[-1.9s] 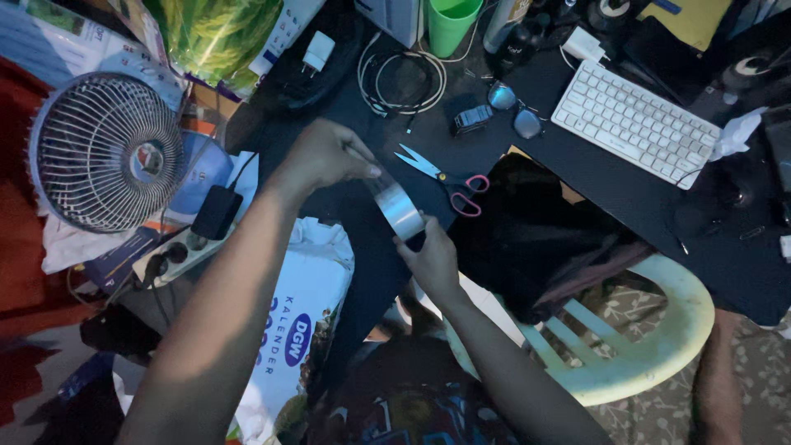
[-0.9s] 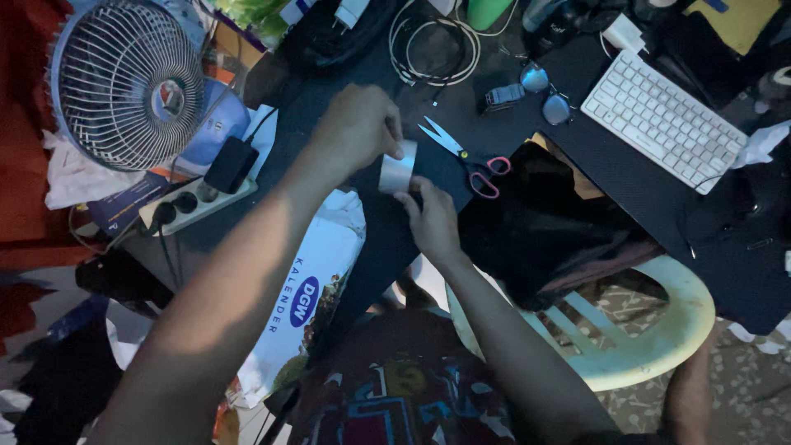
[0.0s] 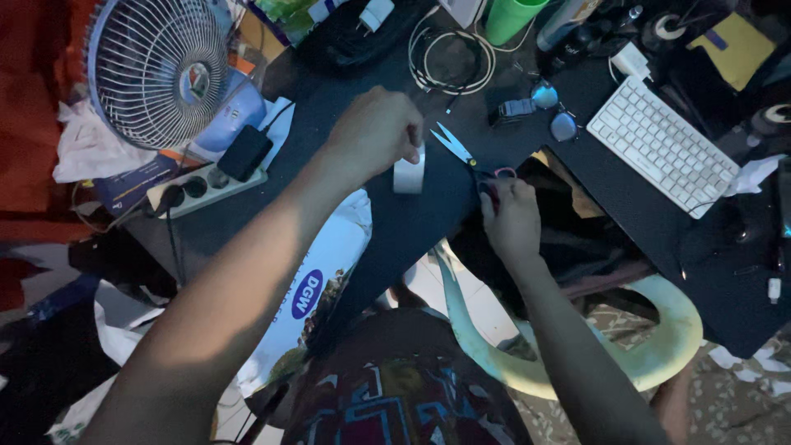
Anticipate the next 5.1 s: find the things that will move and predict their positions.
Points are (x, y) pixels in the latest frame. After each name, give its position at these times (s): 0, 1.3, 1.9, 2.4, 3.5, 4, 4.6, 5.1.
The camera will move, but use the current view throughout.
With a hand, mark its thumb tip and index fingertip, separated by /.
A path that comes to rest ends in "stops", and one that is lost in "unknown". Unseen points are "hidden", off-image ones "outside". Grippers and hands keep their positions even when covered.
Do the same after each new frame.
pink and black handled scissors: (473, 164) (495, 170) (457, 150) (441, 150) (465, 169) (456, 170) stops
small strip of clear tape: hidden hidden hidden hidden (333, 154) (301, 170) (295, 174) (298, 181)
white DGW Kalender 2026 wrapped parcel: (309, 290) (309, 290) (309, 290) (309, 290) (309, 290) (309, 290) (291, 287) (290, 286)
left hand: (415, 162)/(417, 145) (410, 153)/(409, 142) (412, 150)/(413, 140) (410, 150)/(412, 140) (324, 163)/(316, 151) (290, 177)/(285, 168) (284, 179)/(293, 188) (296, 187)/(297, 186)
right hand: (485, 198)/(492, 185) (510, 199)/(511, 166) (484, 180)/(471, 140) (471, 169)/(454, 140) (474, 196)/(488, 169) (371, 233)/(376, 220) (342, 222)/(350, 216) (314, 256)/(348, 216)

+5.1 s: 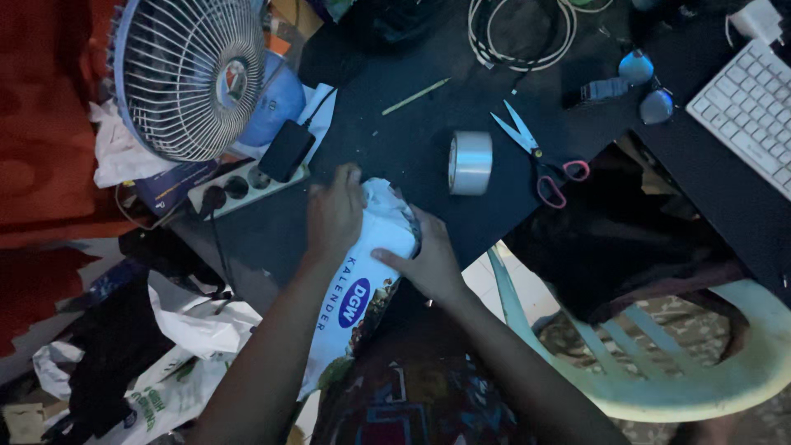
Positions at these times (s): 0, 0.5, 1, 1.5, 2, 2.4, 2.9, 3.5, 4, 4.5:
small strip of clear tape: (359, 170) (362, 179) (376, 173) hidden hidden hidden hidden hidden hidden hidden
white DGW Kalender 2026 wrapped parcel: (352, 284) (350, 288) (354, 293) (356, 294) (351, 294) (352, 293) (352, 294) (349, 296) (350, 296) (340, 302)
left hand: (358, 178)/(357, 175) (356, 179)/(363, 172) (367, 184)/(368, 186) (374, 190)/(364, 196) (397, 212)/(372, 194) (378, 197)/(368, 192) (364, 186)/(365, 183) (365, 184)/(365, 188) (369, 184)/(368, 189) (376, 231)/(381, 216)
right hand: (379, 255)/(414, 208) (376, 252)/(393, 205) (378, 242)/(391, 219) (388, 207)/(363, 163) (401, 207)/(399, 201) (388, 192)/(386, 186) (379, 209)/(377, 206) (382, 241)/(379, 226) (373, 257)/(368, 242) (387, 238)/(390, 224)

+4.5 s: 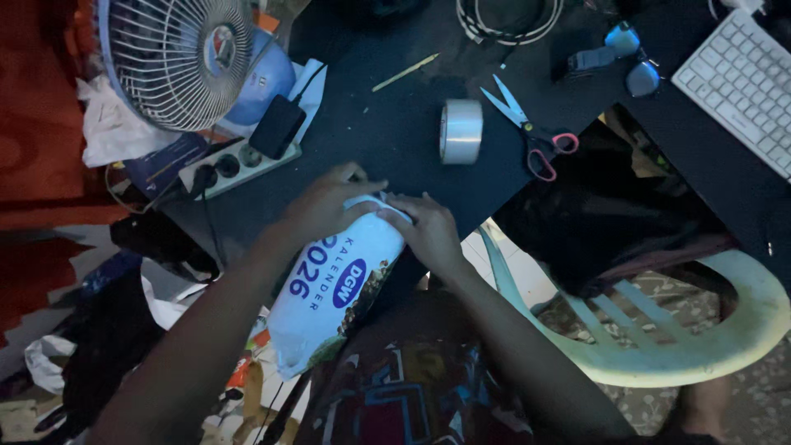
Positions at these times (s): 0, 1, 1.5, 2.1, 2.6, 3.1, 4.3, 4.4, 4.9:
white DGW Kalender 2026 wrapped parcel: (336, 282) (337, 277) (340, 271) (343, 255) (341, 252) (325, 259) (285, 56) (244, 40) (167, 152)
left hand: (373, 208)/(378, 194) (371, 215)/(375, 194) (373, 209)/(368, 176) (388, 297)/(307, 237) (378, 290)/(304, 226) (341, 201)/(267, 179) (283, 164)/(214, 112) (257, 169)/(167, 115) (199, 253)/(99, 222)
right hand: (384, 215)/(388, 202) (393, 218)/(390, 200) (388, 209)/(386, 187) (404, 262)/(323, 229) (408, 255)/(316, 221) (370, 254)/(346, 186) (378, 102)/(328, 29) (357, 87)/(297, 26) (282, 149)/(191, 93)

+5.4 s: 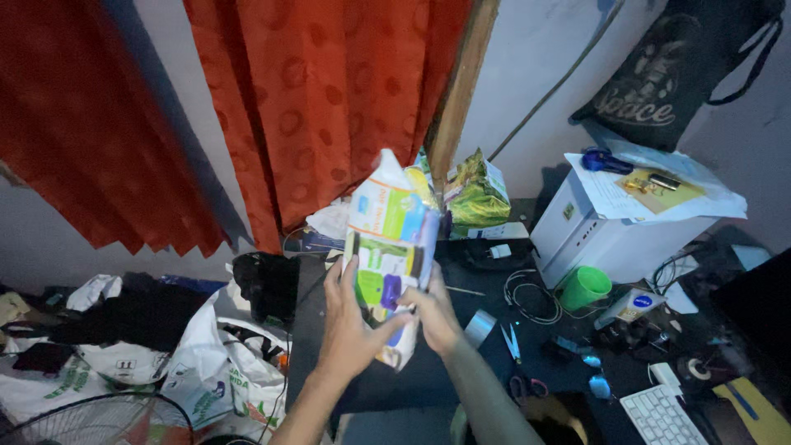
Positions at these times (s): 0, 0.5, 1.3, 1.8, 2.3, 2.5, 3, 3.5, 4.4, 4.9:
white DGW Kalender 2026 wrapped parcel: (388, 253) (352, 276) (335, 290) (350, 260) (339, 256) (327, 256) (326, 278) (311, 278) (323, 305) (313, 359)
left hand: (400, 315)/(347, 258) (384, 311)/(311, 248) (349, 316)/(334, 250) (321, 274)/(334, 260) (336, 280)/(336, 257) (315, 274)/(342, 268) (315, 242)/(353, 258) (301, 264)/(326, 268) (313, 323)/(301, 330) (412, 266)/(410, 246)
right hand: (405, 297)/(411, 255) (388, 293)/(387, 250) (382, 292)/(371, 256) (380, 274)/(386, 249) (376, 271)/(390, 241) (357, 296)/(374, 240) (391, 222)/(358, 238) (357, 256)/(348, 238) (340, 310)/(345, 306) (424, 270)/(435, 262)

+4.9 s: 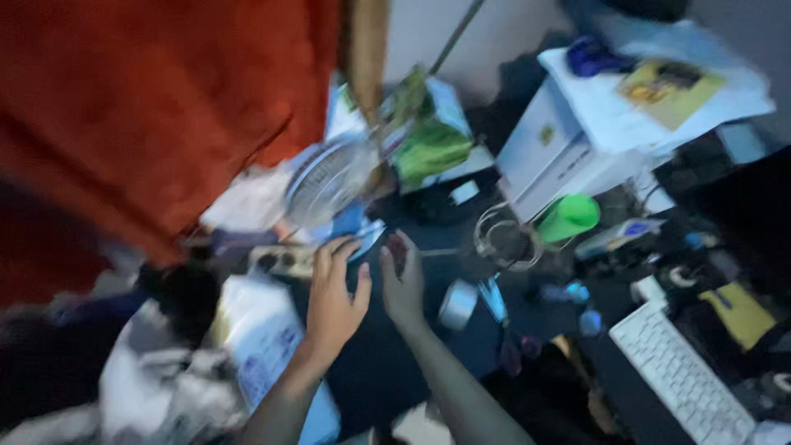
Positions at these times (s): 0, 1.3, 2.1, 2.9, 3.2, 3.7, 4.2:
green Kurawa calendar wrapped parcel: (430, 133) (467, 137) (161, 340) (125, 379) (128, 404) (171, 377) (43, 430)
left hand: (364, 274)/(353, 246) (455, 208)/(400, 143) outside/(100, 392) (20, 435)/(114, 365) (88, 408)/(165, 351) outside/(80, 390) outside/(97, 423)
right hand: (385, 255)/(396, 238) (546, 173)/(504, 163) (327, 314)/(299, 294) (278, 417)/(301, 275) outside/(233, 329) (232, 398)/(200, 321) (227, 355)/(260, 257)

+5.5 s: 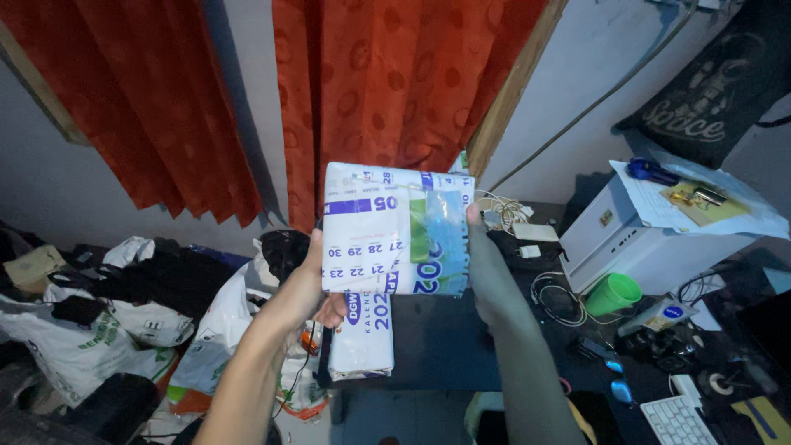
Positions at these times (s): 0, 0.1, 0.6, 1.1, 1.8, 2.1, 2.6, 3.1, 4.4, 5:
green Kurawa calendar wrapped parcel: (397, 230) (396, 232) (406, 233) (463, 280) (443, 318) (443, 308) (469, 291) stops
white and blue calendar wrapped parcel: (460, 163) (460, 163) (460, 163) (460, 163) (460, 163) (460, 163) (460, 163) (510, 162) (691, 149) (454, 291)
left hand: (316, 230)/(349, 297) (317, 229)/(353, 290) (348, 263)/(321, 205) (412, 309)/(410, 263) (418, 331)/(406, 302) (417, 317)/(407, 292) (488, 213)/(484, 202) (474, 197)/(462, 189) (507, 216)/(502, 182) (405, 293)/(393, 251)
right hand: (475, 211)/(440, 219) (476, 213)/(444, 217) (485, 247)/(478, 225) (539, 292)/(514, 273) (484, 324)/(479, 317) (479, 319)/(475, 311) (492, 233)/(500, 226) (458, 214)/(462, 208) (535, 243)/(582, 222) (440, 323)/(464, 281)

